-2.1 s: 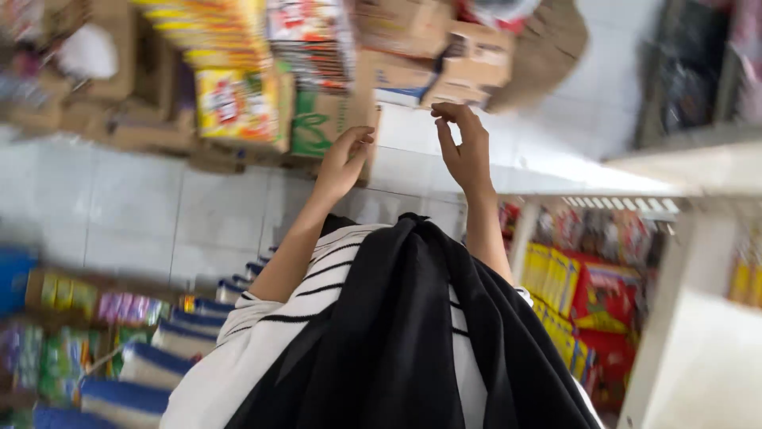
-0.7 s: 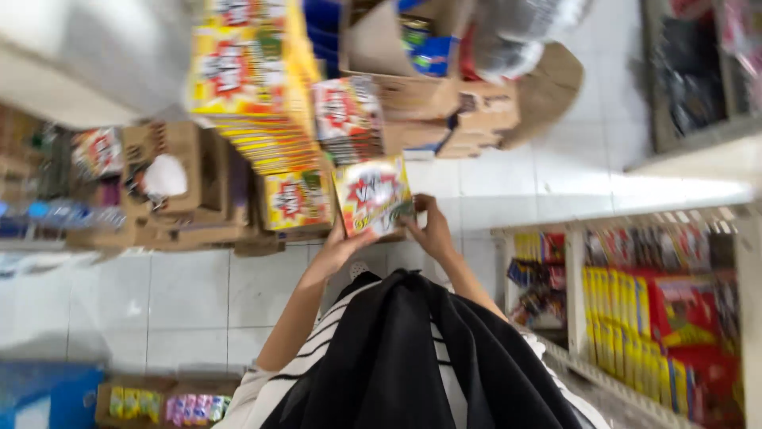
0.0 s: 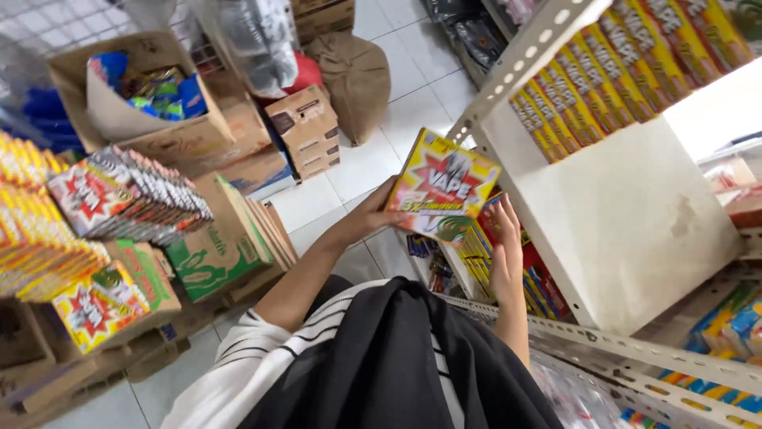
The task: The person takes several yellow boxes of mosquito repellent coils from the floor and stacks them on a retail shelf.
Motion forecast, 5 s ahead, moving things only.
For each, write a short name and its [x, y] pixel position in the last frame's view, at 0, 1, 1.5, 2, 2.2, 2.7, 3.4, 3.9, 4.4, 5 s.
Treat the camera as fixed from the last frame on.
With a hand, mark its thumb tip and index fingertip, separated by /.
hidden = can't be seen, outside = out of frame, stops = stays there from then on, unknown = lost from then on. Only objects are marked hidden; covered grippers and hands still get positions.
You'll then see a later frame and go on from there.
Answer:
yellow VAPE mosquito coil box: [101, 307] [101, 307] [101, 307] [101, 307] [101, 307] [101, 307] [158, 279] [187, 286] [187, 259] [392, 204]

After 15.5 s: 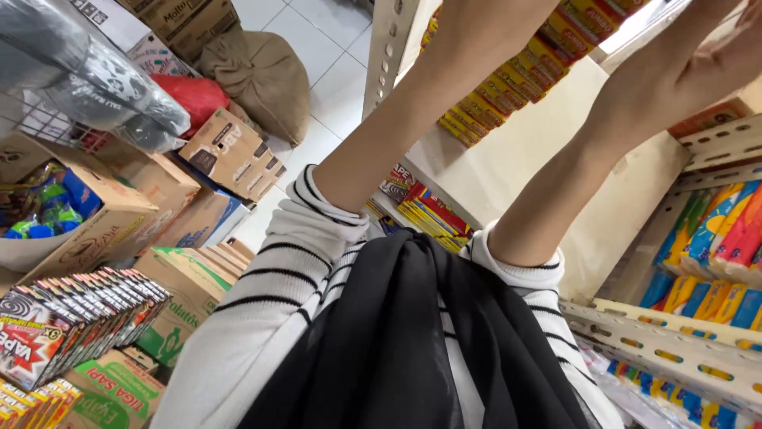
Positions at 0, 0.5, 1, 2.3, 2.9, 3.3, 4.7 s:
yellow VAPE mosquito coil box: hidden hidden hidden hidden outside outside [363, 227]
right hand: [708, 4]/outside outside [699, 32]/outside [34, 342]/[8, 341] outside outside [385, 241]/[392, 207]

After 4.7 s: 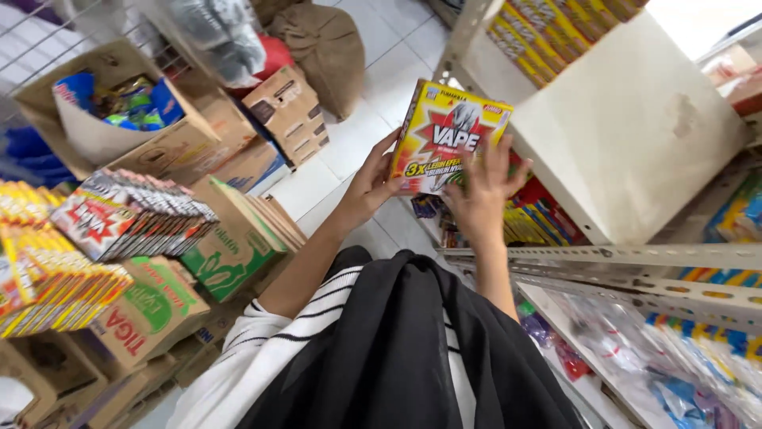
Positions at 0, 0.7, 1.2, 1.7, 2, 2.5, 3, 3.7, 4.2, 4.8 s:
yellow VAPE mosquito coil box: hidden hidden hidden hidden hidden [7, 278] [7, 278] [60, 285] [157, 270] [429, 188]
right hand: [445, 186]/[462, 146] outside unknown

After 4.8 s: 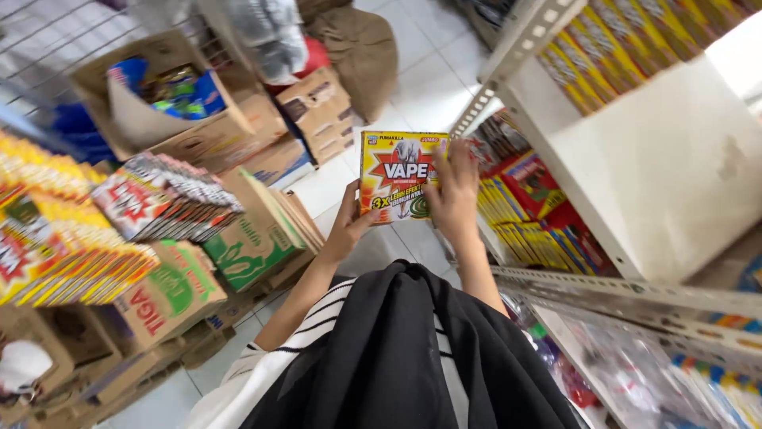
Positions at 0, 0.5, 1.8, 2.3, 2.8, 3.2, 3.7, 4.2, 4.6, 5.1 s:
yellow VAPE mosquito coil box: [405, 176] [511, 147] hidden hidden hidden hidden hidden hidden hidden hidden
yellow VAPE mosquito coil box: [20, 247] [20, 247] [20, 247] [20, 247] [20, 247] [20, 247] [63, 230] [102, 215] [126, 232] [269, 218]
left hand: [376, 212]/[368, 180] [458, 177]/[457, 146] unknown
right hand: [423, 191]/[434, 151] [489, 210]/[546, 168] unknown

